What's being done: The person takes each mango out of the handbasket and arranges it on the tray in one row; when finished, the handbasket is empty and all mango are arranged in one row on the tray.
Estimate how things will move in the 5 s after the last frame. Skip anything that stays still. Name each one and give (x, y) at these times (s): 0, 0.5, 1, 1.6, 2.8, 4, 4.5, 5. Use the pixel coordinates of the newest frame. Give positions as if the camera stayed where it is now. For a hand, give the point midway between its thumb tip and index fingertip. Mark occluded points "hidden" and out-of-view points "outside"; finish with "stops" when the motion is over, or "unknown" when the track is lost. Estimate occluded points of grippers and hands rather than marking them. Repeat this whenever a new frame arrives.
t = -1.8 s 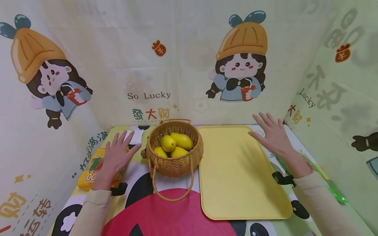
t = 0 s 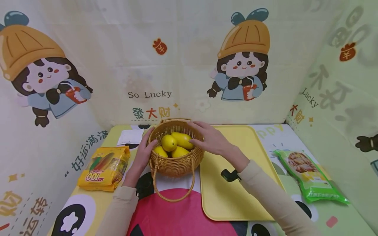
yellow mango: (169, 143) (169, 143) (169, 143) (168, 144) (170, 145) (173, 136) (178, 131) (188, 123)
right hand: (188, 133) (176, 136) (166, 138) (163, 144) (166, 146) (173, 137) (180, 132) (189, 124)

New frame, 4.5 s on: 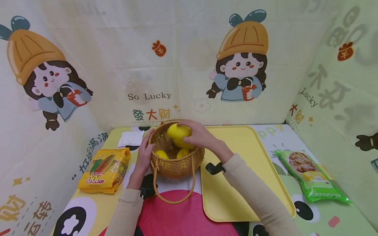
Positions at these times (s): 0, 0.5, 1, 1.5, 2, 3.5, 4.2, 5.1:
yellow mango: (178, 132) (188, 124) (199, 119) (207, 124) (210, 130) (209, 134) stops
right hand: (180, 132) (189, 125) (201, 120) (208, 124) (212, 130) (212, 135) (214, 131) (204, 119)

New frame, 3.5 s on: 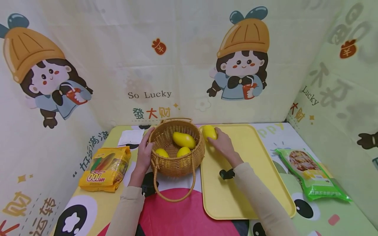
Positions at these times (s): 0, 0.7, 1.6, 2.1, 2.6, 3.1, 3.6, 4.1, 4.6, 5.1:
right hand: (212, 133) (215, 129) (205, 117) (191, 119) (179, 128) (174, 134) (175, 137) (176, 137) (178, 139) (175, 140)

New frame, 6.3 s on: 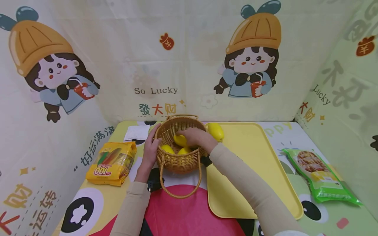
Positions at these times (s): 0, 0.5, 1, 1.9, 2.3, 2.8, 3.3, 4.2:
yellow mango: (182, 140) (178, 138) (177, 134) (182, 120) (191, 112) (202, 108) (215, 109) (230, 123)
right hand: (180, 140) (176, 137) (176, 133) (182, 120) (190, 112) (202, 107) (215, 108) (232, 122)

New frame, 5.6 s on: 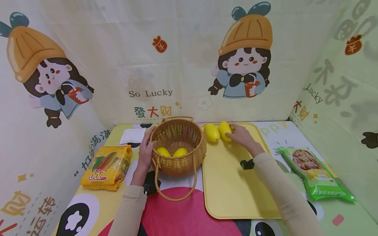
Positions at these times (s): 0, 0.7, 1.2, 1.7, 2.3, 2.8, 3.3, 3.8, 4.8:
right hand: (229, 130) (228, 127) (223, 121) (209, 119) (187, 126) (175, 141) (174, 152) (175, 153) (175, 156)

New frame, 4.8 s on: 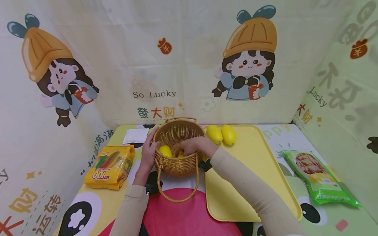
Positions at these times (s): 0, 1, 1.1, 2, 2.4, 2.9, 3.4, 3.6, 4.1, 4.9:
yellow mango: (181, 155) (178, 154) (178, 153) (177, 146) (184, 134) (195, 123) (211, 116) (218, 115) (230, 117) (241, 126)
right hand: (178, 157) (176, 156) (176, 155) (179, 146) (185, 133) (197, 123) (213, 116) (219, 116) (233, 117) (245, 127)

